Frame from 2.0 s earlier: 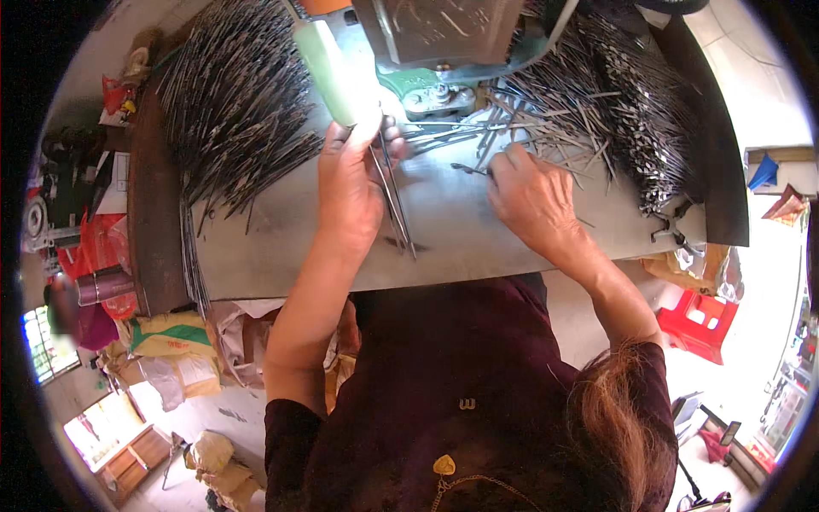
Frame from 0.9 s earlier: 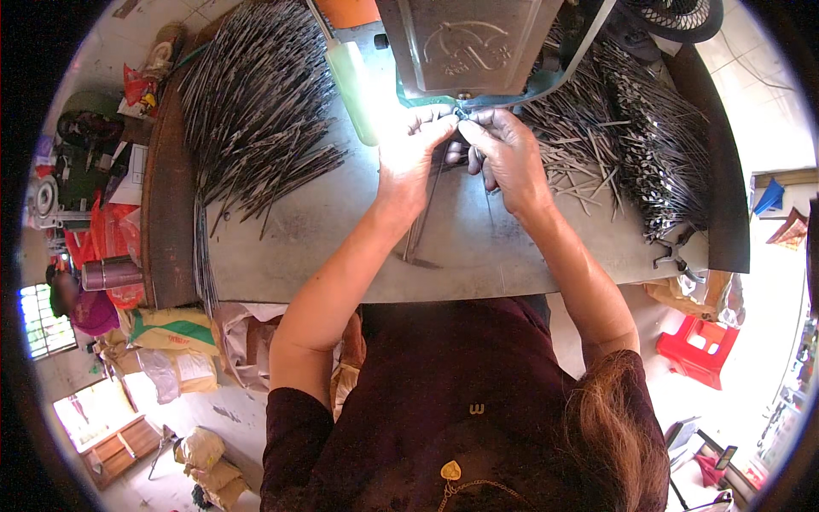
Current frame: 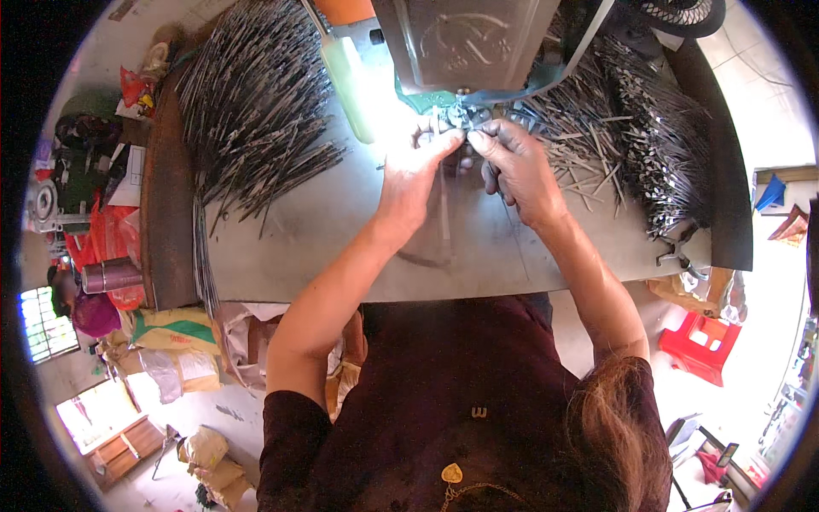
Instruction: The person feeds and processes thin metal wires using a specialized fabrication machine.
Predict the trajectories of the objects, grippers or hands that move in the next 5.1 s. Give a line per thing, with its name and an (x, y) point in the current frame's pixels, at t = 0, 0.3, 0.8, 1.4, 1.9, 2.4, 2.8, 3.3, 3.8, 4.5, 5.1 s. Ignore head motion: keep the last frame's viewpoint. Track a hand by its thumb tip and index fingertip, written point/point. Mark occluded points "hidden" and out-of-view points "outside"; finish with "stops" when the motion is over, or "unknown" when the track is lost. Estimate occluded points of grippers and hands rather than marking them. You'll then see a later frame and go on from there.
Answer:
hinged metal rib assembly: (444, 198) (467, 203) (472, 195) (470, 188) (473, 192) (469, 192) (463, 198) (209, 209) hidden hidden hidden
thin metal wire: (507, 215) (513, 222) (504, 204) (515, 208) (524, 210) (526, 210) hidden hidden hidden hidden hidden
short metal strip: hidden hidden hidden hidden hidden hidden hidden hidden (455, 163) (437, 114) (448, 109)
short metal link: hidden hidden hidden hidden hidden hidden hidden hidden (513, 173) (470, 136) (469, 121)
left hand: (456, 130)/(458, 130) (467, 128)/(464, 130) (461, 123)/(456, 125) (459, 121)/(453, 122) (460, 118)/(461, 123) (462, 117)/(461, 123) (461, 120)/(459, 118) (226, 182)/(222, 171) (452, 174)/(450, 165) (431, 130)/(434, 117) (442, 123)/(447, 110)
right hand: (475, 137)/(471, 142) (479, 139)/(473, 145) (475, 128)/(467, 137) (476, 129)/(466, 134) (474, 124)/(467, 131) (475, 124)/(466, 129) (472, 123)/(467, 135) (525, 185)/(516, 169) (528, 182)/(525, 173) (479, 151)/(476, 143) (478, 140)/(476, 128)

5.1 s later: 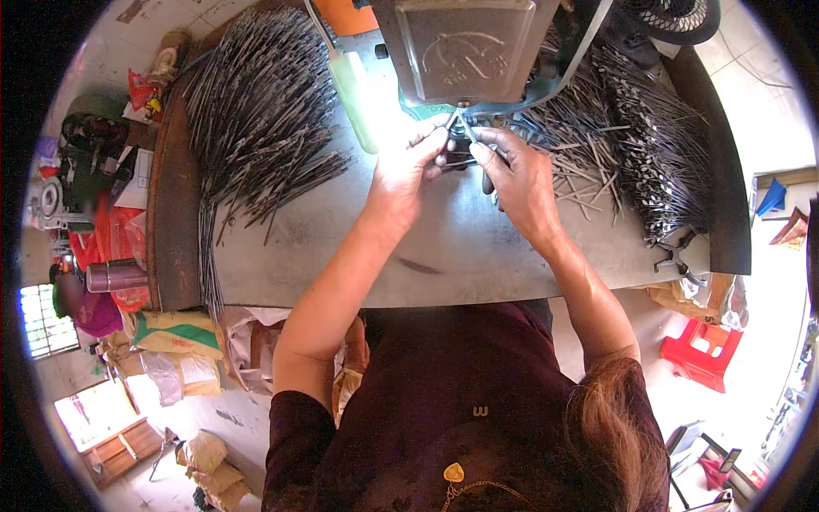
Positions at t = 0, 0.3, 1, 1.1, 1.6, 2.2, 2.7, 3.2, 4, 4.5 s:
short metal strip: (449, 122) (451, 123) (450, 150) (453, 155) (467, 179) (482, 206) (470, 162) (469, 155) stops
short metal link: (470, 133) (468, 134) (480, 157) (492, 163) (495, 184) (498, 209) (483, 146) stops
long hinged metal rib: hidden hidden hidden hidden hidden (230, 156) (409, 225) (420, 214) (428, 209) (427, 210)
left hand: (443, 135)/(448, 122) (444, 136)/(449, 125) (455, 148)/(456, 146) (455, 158)/(459, 154) (233, 162)/(230, 153) (239, 153)/(233, 142) (440, 146)/(442, 141) (449, 139)/(452, 127) stops
right hand: (478, 151)/(477, 140) (474, 153)/(474, 142) (476, 165)/(471, 147) (483, 166)/(476, 152) (486, 248)/(462, 198) (491, 225)/(492, 207) (474, 143)/(473, 155) (473, 136)/(470, 146) stops

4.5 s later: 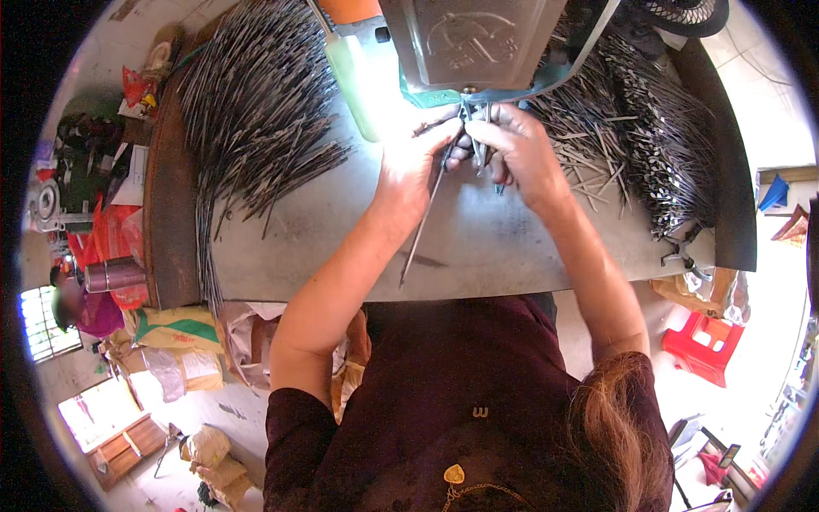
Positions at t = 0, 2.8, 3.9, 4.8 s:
long hinged metal rib: (430, 201) (463, 190) (454, 194) (483, 113)
left hand: (453, 124)/(459, 111) (452, 119)/(459, 111) (459, 190)/(454, 162) (414, 111)/(408, 105)
right hand: (476, 124)/(472, 131) (472, 136)/(471, 141) (458, 155)/(457, 141) (518, 122)/(512, 115)

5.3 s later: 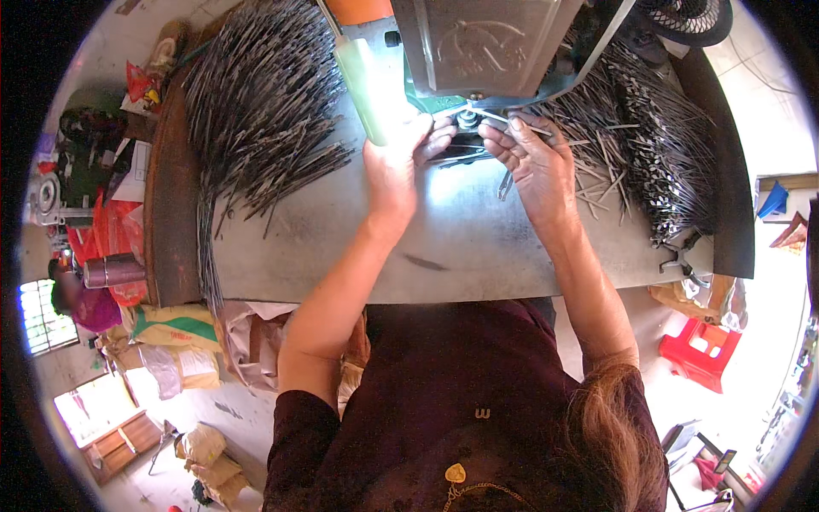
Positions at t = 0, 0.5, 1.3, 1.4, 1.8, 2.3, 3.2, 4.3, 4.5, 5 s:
long hinged metal rib: (486, 115) (489, 115) (483, 118) (483, 116) (487, 113) (468, 113) (439, 204) (427, 200) (426, 200) (476, 209)
thin metal wire: hidden hidden hidden hidden hidden hidden hidden (511, 223) (533, 221) (521, 233)
left hand: (423, 117)/(422, 115) (419, 115)/(412, 107) (422, 123)/(421, 118) (420, 120)/(419, 116) (428, 115)/(426, 109) (406, 109)/(398, 105) (458, 130)/(461, 123) (463, 121)/(466, 118) (462, 122)/(464, 121) (477, 136)/(471, 133)
right hand: (523, 118)/(512, 116) (524, 110)/(514, 116) (521, 118)/(510, 124) (520, 116)/(510, 123) (523, 117)/(508, 123) (527, 113)/(515, 113) (486, 166)/(482, 152) (476, 121)/(471, 126) (479, 123)/(477, 126) (489, 145)/(481, 149)

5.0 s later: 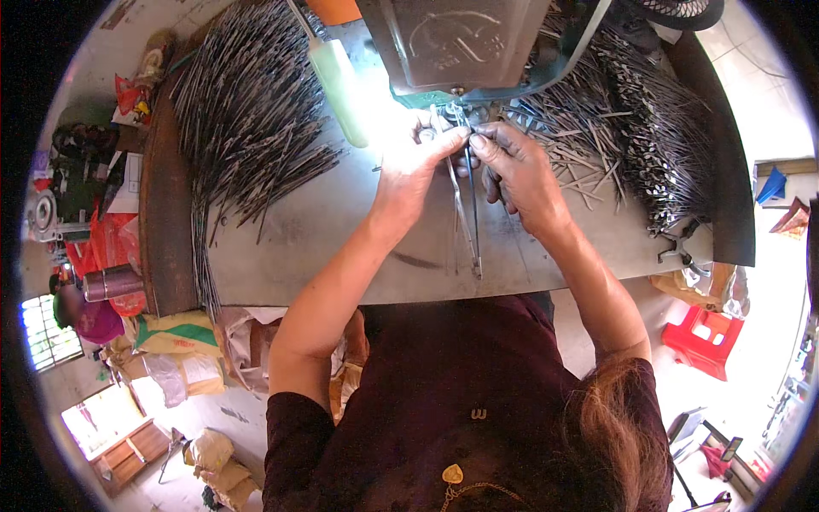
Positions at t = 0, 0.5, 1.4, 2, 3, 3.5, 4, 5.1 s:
long hinged metal rib: (466, 205) (472, 194) (242, 194) hidden hidden hidden hidden hidden
short metal strip: hidden hidden hidden (457, 161) (444, 109) (445, 110) (441, 116) hidden
short metal link: hidden hidden hidden (520, 174) (463, 121) (464, 120) (460, 118) (483, 216)
left hand: (463, 131)/(458, 128) (458, 121)/(454, 121) (268, 160)/(265, 147) (459, 172)/(457, 162) (439, 122)/(440, 106) (439, 125)/(443, 110) (443, 132)/(442, 113) (238, 186)/(229, 170)
right hand: (476, 139)/(469, 144) (473, 125)/(459, 128) (472, 186)/(465, 172) (548, 179)/(538, 166) (472, 135)/(469, 127) (473, 136)/(470, 128) (471, 128)/(470, 126) (499, 203)/(493, 164)

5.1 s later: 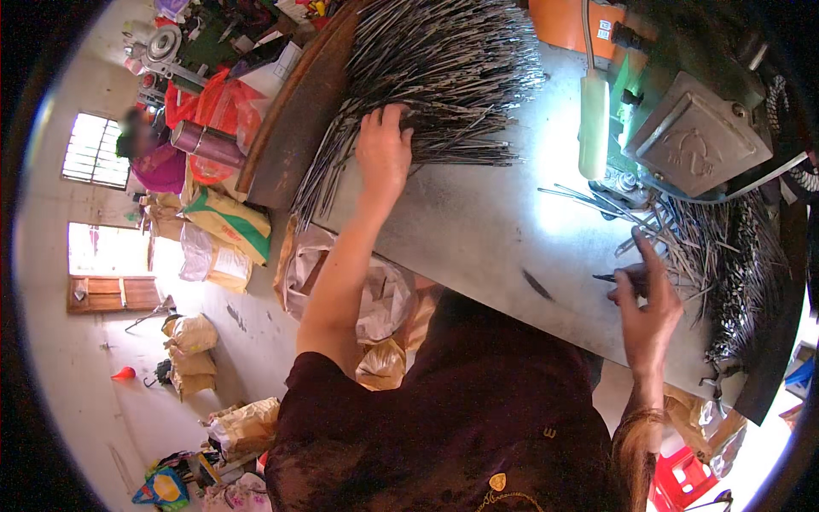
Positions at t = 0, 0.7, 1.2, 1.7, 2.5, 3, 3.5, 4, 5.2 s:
short metal strip: hidden (628, 237) (629, 216) (627, 214) (624, 212) (627, 216) (625, 216) (620, 211) (621, 227)
short metal link: (610, 278) (647, 231) (645, 216) (644, 213) (639, 211) (639, 211) (640, 212) (642, 211) (641, 220)
long hinged metal rib: (412, 123) (580, 198) (566, 239) (573, 236) (569, 241) (575, 243) (590, 255) (607, 248) (584, 241)
left hand: (403, 129)/(404, 111) (579, 206)/(590, 184) (618, 187)/(620, 174) (621, 189)/(623, 177) (619, 189)/(622, 176) (616, 191)/(616, 174) (611, 199)/(613, 193) (624, 186)/(625, 177) (631, 196)/(626, 182)
right hand: (627, 275)/(639, 242) (634, 227)/(627, 230) (641, 199)/(632, 200) (639, 199)/(629, 200) (634, 197)/(626, 201) (633, 195)/(628, 203) (632, 193)/(627, 201) (628, 209)/(624, 213) (635, 206)/(626, 207)

